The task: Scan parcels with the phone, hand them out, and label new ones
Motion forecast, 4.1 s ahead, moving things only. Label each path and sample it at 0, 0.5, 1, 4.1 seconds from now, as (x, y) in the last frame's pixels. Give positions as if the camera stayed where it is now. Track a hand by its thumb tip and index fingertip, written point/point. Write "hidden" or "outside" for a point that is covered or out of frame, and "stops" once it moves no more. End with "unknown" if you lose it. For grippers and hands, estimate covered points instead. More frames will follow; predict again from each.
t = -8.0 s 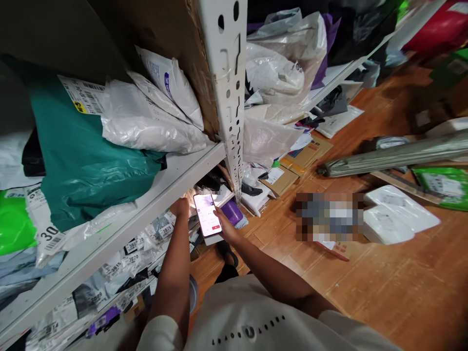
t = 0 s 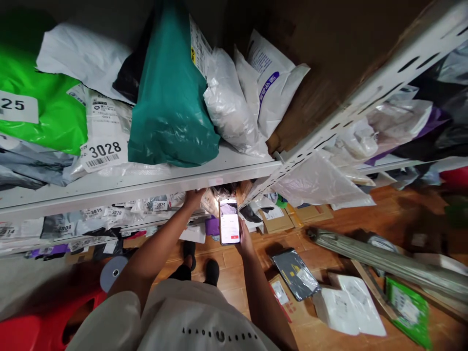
smartphone: (229, 221) (237, 233) (239, 240) (260, 242)
small crumpled white bag: (208, 203) (143, 290) hidden hidden
left hand: (206, 188)/(206, 187) (175, 254)/(168, 255) (213, 179)/(211, 178) (211, 200)/(204, 190)
right hand: (241, 218)/(229, 212) (240, 237)/(238, 226) (238, 249)/(240, 230) (277, 261)/(256, 230)

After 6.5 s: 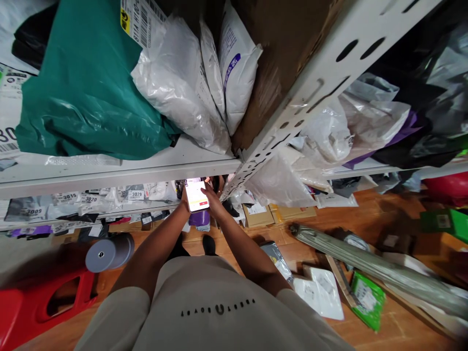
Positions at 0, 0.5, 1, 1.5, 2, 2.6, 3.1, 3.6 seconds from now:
smartphone: (196, 194) (198, 199) (209, 216) (206, 215) (202, 213) (197, 210) stops
right hand: (200, 190)/(198, 181) (203, 218)/(201, 190) (217, 233)/(212, 206) (212, 226)/(209, 207) unknown

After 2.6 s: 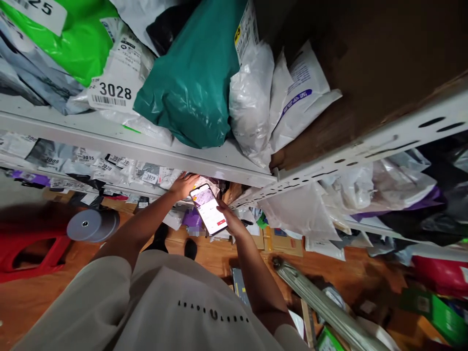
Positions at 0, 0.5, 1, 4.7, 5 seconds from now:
smartphone: (208, 209) (208, 209) (211, 209) (221, 205) (231, 234)
right hand: (215, 209)/(211, 200) (215, 209)/(211, 200) (216, 230)/(215, 201) (224, 227)/(225, 200) (240, 252)/(235, 227)

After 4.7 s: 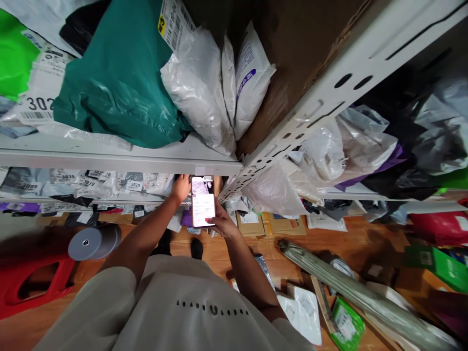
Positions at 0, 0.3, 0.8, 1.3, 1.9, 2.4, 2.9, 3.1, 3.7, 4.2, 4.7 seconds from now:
smartphone: (203, 201) (218, 227) (166, 280) outside outside outside outside outside (165, 285) (179, 244) (201, 242)
right hand: (208, 222)/(207, 195) (228, 243)/(221, 220) (163, 305)/(170, 276) outside outside outside outside outside (169, 283)/(170, 271) (187, 241)/(179, 239) (202, 240)/(202, 236)

